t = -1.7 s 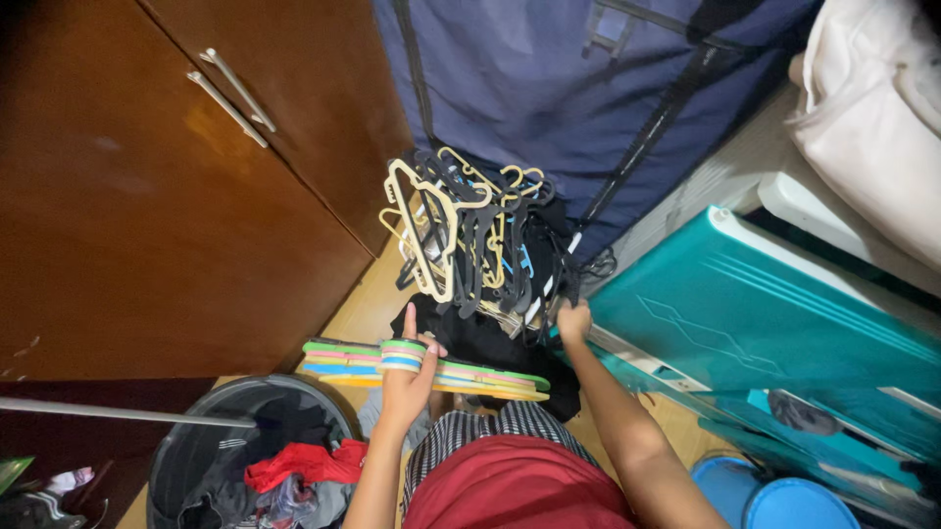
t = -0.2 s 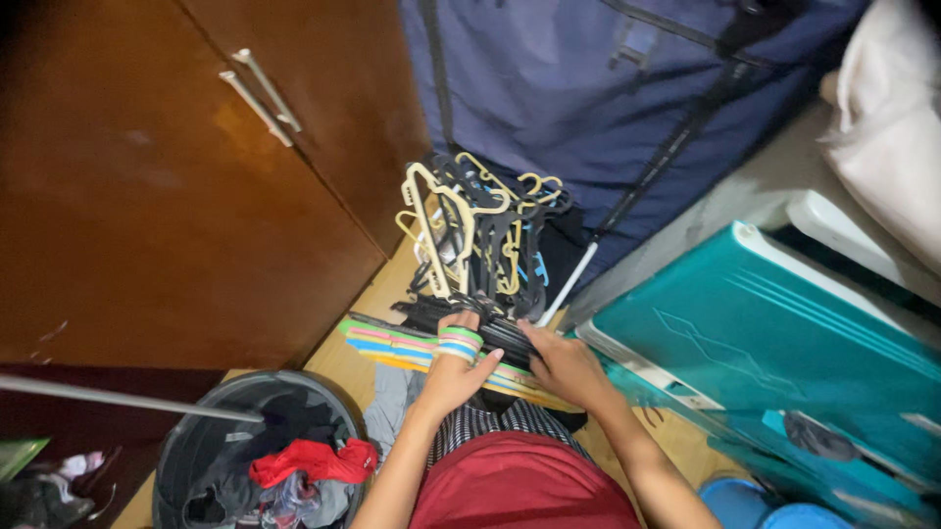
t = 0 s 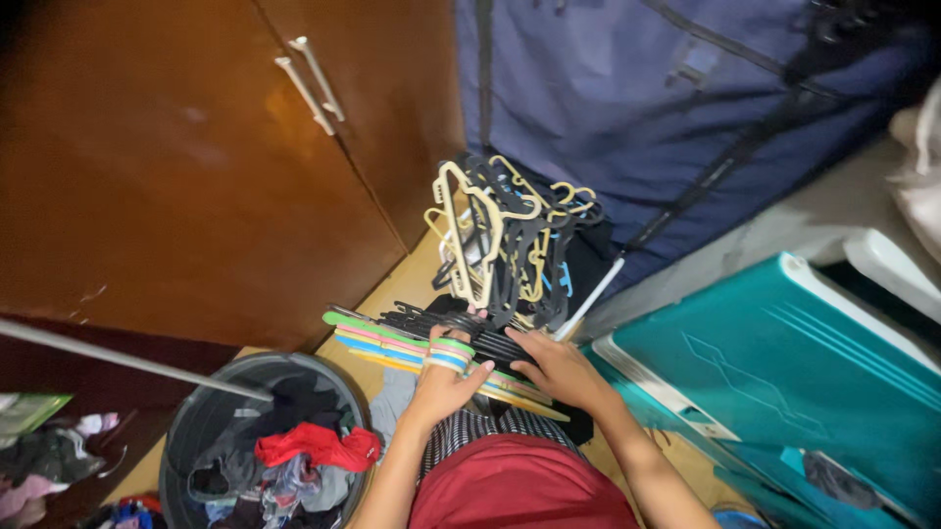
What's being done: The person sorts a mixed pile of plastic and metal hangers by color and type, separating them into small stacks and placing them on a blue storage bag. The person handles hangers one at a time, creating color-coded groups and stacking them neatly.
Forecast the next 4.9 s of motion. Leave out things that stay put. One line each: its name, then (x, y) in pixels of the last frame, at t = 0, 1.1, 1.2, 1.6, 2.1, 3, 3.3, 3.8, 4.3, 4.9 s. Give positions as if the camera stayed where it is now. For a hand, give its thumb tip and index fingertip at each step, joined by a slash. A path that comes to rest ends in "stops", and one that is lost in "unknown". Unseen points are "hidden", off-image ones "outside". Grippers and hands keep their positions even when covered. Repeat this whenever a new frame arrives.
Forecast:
bundle of multicolored hangers: (438, 361) (381, 373) (382, 372) (375, 370) (387, 364) (380, 358) (379, 355) (378, 352) (426, 339) (451, 357)
bunch of thin black hangers: (463, 332) (374, 341) (376, 340) (367, 343) (383, 336) (377, 330) (377, 328) (373, 323) (438, 306) (467, 328)
thick cream hanger: (469, 232) (471, 231) (470, 231) (474, 234) (493, 224) (495, 228) (500, 232) (487, 229) (450, 253) (441, 293)
wide black hangers: (507, 250) (507, 250) (507, 250) (492, 230) (485, 234) (508, 234) (515, 237) (497, 234) (459, 240) (449, 280)
left hand: (490, 366)/(474, 326) (400, 355)/(348, 308) (398, 354)/(348, 307) (389, 353)/(361, 313) (401, 346)/(357, 299) (392, 339)/(351, 295) (391, 337)/(347, 290) (389, 329)/(378, 299) (468, 314)/(444, 246) (492, 343)/(481, 298)
right hand: (518, 364)/(512, 328) (489, 280)/(498, 257) (487, 274)/(499, 252) (494, 268)/(506, 268) (502, 263)/(514, 265) (512, 274)/(528, 275) (511, 280)/(536, 277) (516, 272)/(530, 267) (520, 289)/(529, 280) (524, 334)/(507, 285)

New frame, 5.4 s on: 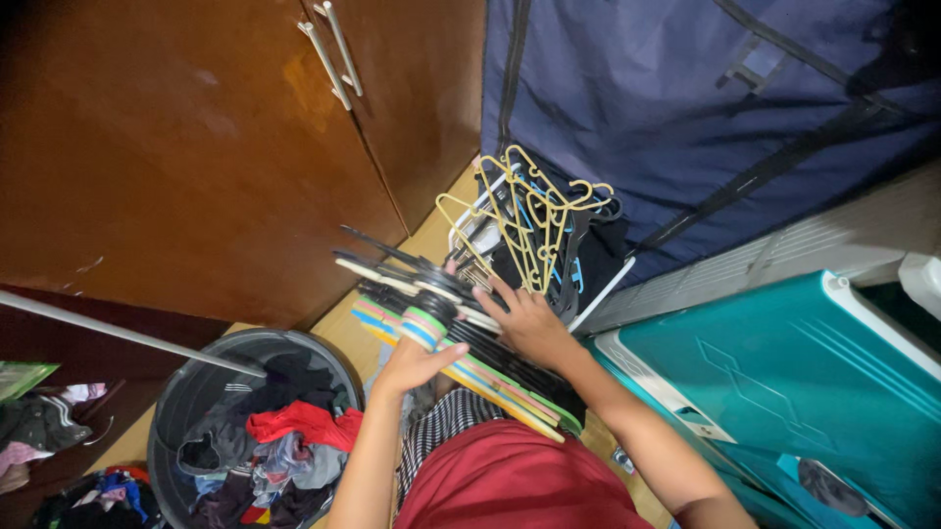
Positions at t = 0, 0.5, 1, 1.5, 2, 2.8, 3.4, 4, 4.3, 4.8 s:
bundle of multicolored hangers: (453, 363) (408, 358) (375, 335) (403, 318) (414, 325) (456, 307) (488, 302) (448, 205) (446, 189) (473, 165)
bunch of thin black hangers: (462, 335) (411, 333) (376, 311) (406, 295) (417, 301) (456, 281) (487, 277) (459, 178) (463, 175) (478, 156)
thick cream hanger: (419, 294) (386, 300) (346, 278) (386, 258) (398, 268) (424, 241) (460, 238) (413, 143) (432, 155) (460, 144)
wide black hangers: (426, 278) (395, 286) (356, 266) (396, 246) (408, 255) (437, 228) (471, 226) (418, 129) (436, 144) (470, 133)
pair of thin yellow hangers: (538, 217) (532, 216) (523, 213) (521, 217) (501, 217) (513, 164) (554, 111) outside outside outside
left hand: (465, 349)/(449, 278) (405, 350)/(383, 288) (371, 327)/(344, 268) (405, 307)/(388, 245) (412, 311)/(392, 251) (456, 289)/(436, 225) (483, 279)/(467, 233) (449, 182)/(441, 156) (482, 183)/(470, 133) (513, 155)/(504, 112)
right hand: (504, 333)/(480, 289) (534, 260)/(551, 254) (541, 259)/(550, 254) (554, 264)/(558, 243) (546, 251)/(541, 233) (586, 253)/(571, 241) (625, 243)/(598, 230) (577, 108)/(550, 102) (607, 57)/(580, 51) outside

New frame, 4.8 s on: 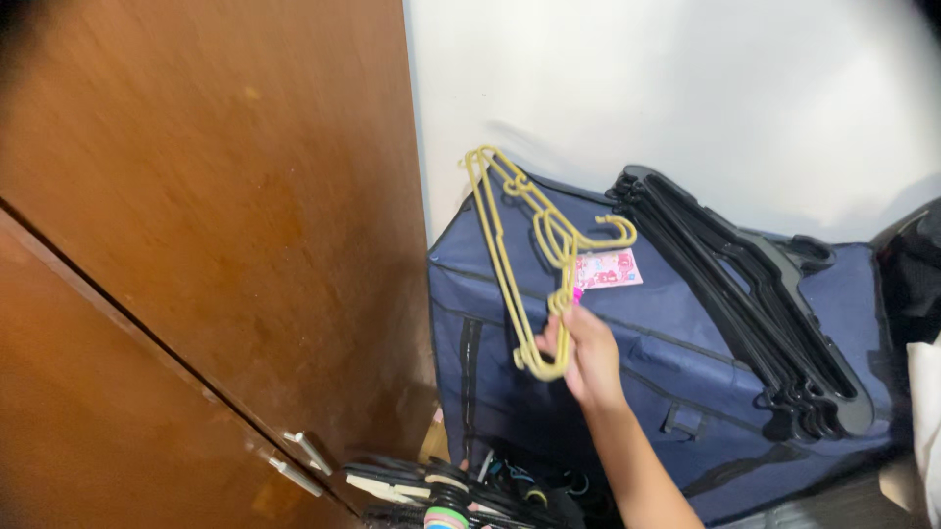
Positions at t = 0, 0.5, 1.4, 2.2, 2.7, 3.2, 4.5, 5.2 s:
bundle of multicolored hangers: (445, 519) outside (512, 503) (510, 528) outside outside outside outside
bunch of thin black hangers: (448, 504) (457, 515) (536, 477) (527, 494) (543, 512) (535, 510) (498, 515) outside
thick cream hanger: (426, 495) (420, 501) (500, 423) (658, 340) (768, 236) (738, 257) (530, 217) (509, 219)
wide black hangers: (434, 478) (432, 483) (507, 403) (673, 362) (758, 234) (750, 254) (763, 255) (763, 255)
pair of thin yellow hangers: (529, 257) (529, 233) (543, 229) stops
left hand: (485, 491)/(463, 441) (489, 515)/(471, 458) outside/(576, 474) (552, 528)/(508, 418) (557, 523)/(513, 424) (550, 521)/(512, 427) (507, 517)/(471, 436) outside/(468, 467)
right hand: (569, 309)/(554, 307) (562, 268)/(564, 257) (573, 491)/(562, 433) (744, 403)/(747, 397) (821, 233)/(813, 252) (792, 269)/(811, 278) (576, 214)/(575, 219) (570, 354)/(563, 355)

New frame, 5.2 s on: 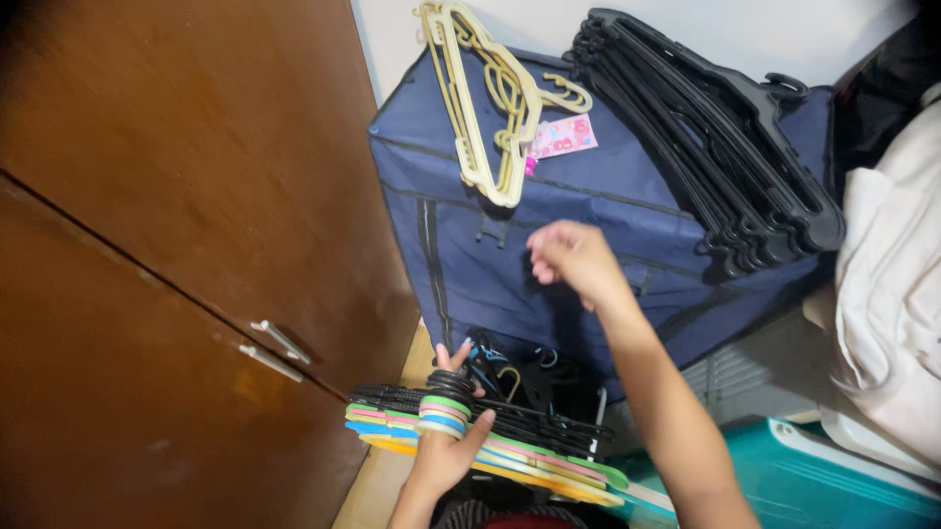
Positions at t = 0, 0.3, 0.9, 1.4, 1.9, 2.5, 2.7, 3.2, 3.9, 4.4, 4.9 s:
bundle of multicolored hangers: (473, 448) (451, 493) outside outside outside outside outside outside outside outside outside
bunch of thin black hangers: (478, 416) (452, 458) outside outside outside outside outside outside outside (421, 498) outside
single thin yellow hanger: (507, 385) (507, 385) (507, 385) (507, 385) (507, 385) (507, 385) (507, 385) (507, 385) (485, 508) (476, 470) (477, 499)
gray plastic hangers: hidden hidden (538, 411) (532, 409) (532, 412) (534, 414) (530, 416) (555, 416) (551, 435) (519, 457) (487, 490)
left hand: (490, 416)/(443, 347) (461, 453)/(401, 388) outside outside outside outside outside outside outside (498, 493)/(483, 486) (503, 511)/(492, 503)
right hand: (539, 241)/(534, 244) (535, 343)/(532, 343) (559, 444)/(565, 436) (534, 458)/(538, 443) (539, 448)/(561, 428) (546, 436)/(560, 424) (552, 439)/(562, 423) (585, 482)/(594, 462) (599, 481)/(596, 462) (614, 510)/(606, 490) outside/(573, 511)

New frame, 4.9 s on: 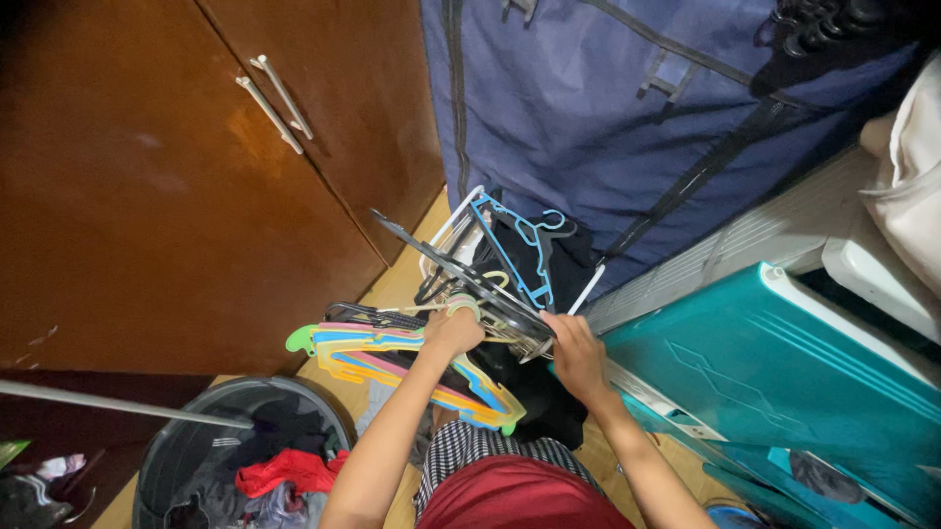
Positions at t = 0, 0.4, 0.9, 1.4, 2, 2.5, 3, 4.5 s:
bundle of multicolored hangers: (409, 367) (396, 388) (386, 393) (371, 411) (361, 414) (364, 410) (363, 411) (431, 344)
bunch of thin black hangers: (391, 323) (377, 342) (369, 345) (362, 370) (353, 378) (352, 375) (352, 376) (430, 316)
single thin yellow hanger: (456, 309) (444, 324) (432, 331) (421, 352) (403, 354) (406, 351) (404, 352) (449, 304)
gray plastic hangers: (468, 282) (438, 304) (506, 259) (521, 286) (500, 276) (487, 277) (471, 285) (471, 285)
light blue hanger: (519, 247) (519, 247) (519, 247) (519, 247) (519, 247) (519, 247) (514, 238) (543, 203)
left hand: (478, 325)/(469, 321) (480, 337)/(469, 330) (463, 350)/(455, 342) (434, 365)/(424, 361) (417, 364)/(409, 362) (422, 360)/(412, 359) (420, 361)/(410, 363) (483, 327)/(476, 307)
right hand: (556, 340)/(544, 312) (533, 347)/(519, 318) (565, 314)/(570, 297) (569, 322)/(581, 316) (562, 313)/(568, 302) (542, 320)/(554, 301) (544, 292)/(557, 285) (594, 273)/(597, 259)

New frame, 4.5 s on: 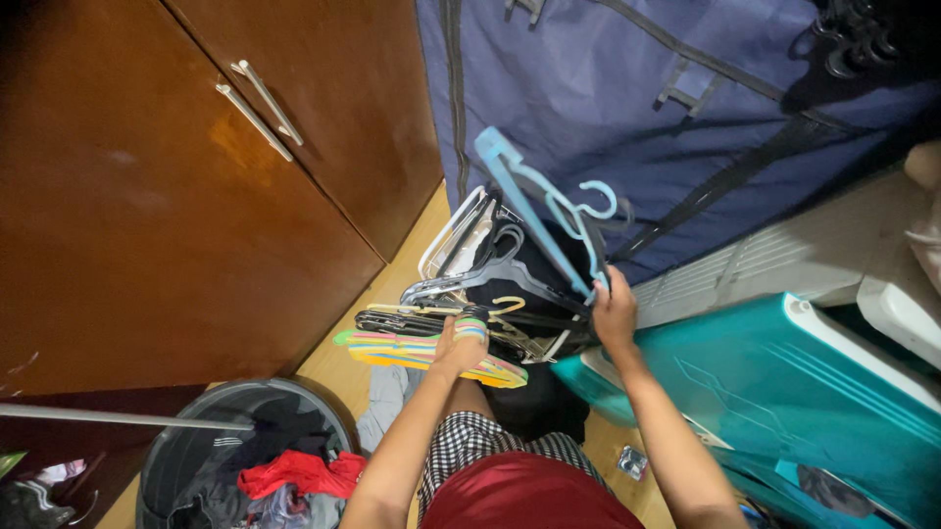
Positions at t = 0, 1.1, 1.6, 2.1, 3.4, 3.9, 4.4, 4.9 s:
bundle of multicolored hangers: (431, 354) (396, 401) (352, 408) (310, 409) (374, 363) (374, 406) (390, 425) (402, 429)
bunch of thin black hangers: (429, 325) (396, 373) (352, 381) (311, 381) (377, 341) (378, 381) (391, 395) (403, 398)
single thin yellow hanger: (448, 310) (409, 356) (364, 361) (322, 364) (390, 327) (379, 361) (392, 375) (407, 376)
light blue hanger: (547, 213) (476, 295) (481, 304) stops
dark gray hanger: (459, 235) (459, 235) (459, 235) (457, 238) (434, 166) (474, 260) (466, 297) (498, 282)
left hand: (484, 335)/(476, 314) (445, 385)/(444, 370) (400, 390)/(394, 370) (364, 392)/(358, 370) (430, 357)/(426, 325) (425, 388)/(418, 362) (422, 397)/(420, 381) (431, 402)/(430, 384)
right hand: (600, 281)/(603, 267) (518, 244)/(518, 238) (498, 221)/(497, 223) (483, 215)/(483, 219) (471, 143)/(464, 146) (505, 218)/(511, 215) (540, 296)/(539, 296) (535, 309)/(544, 298)

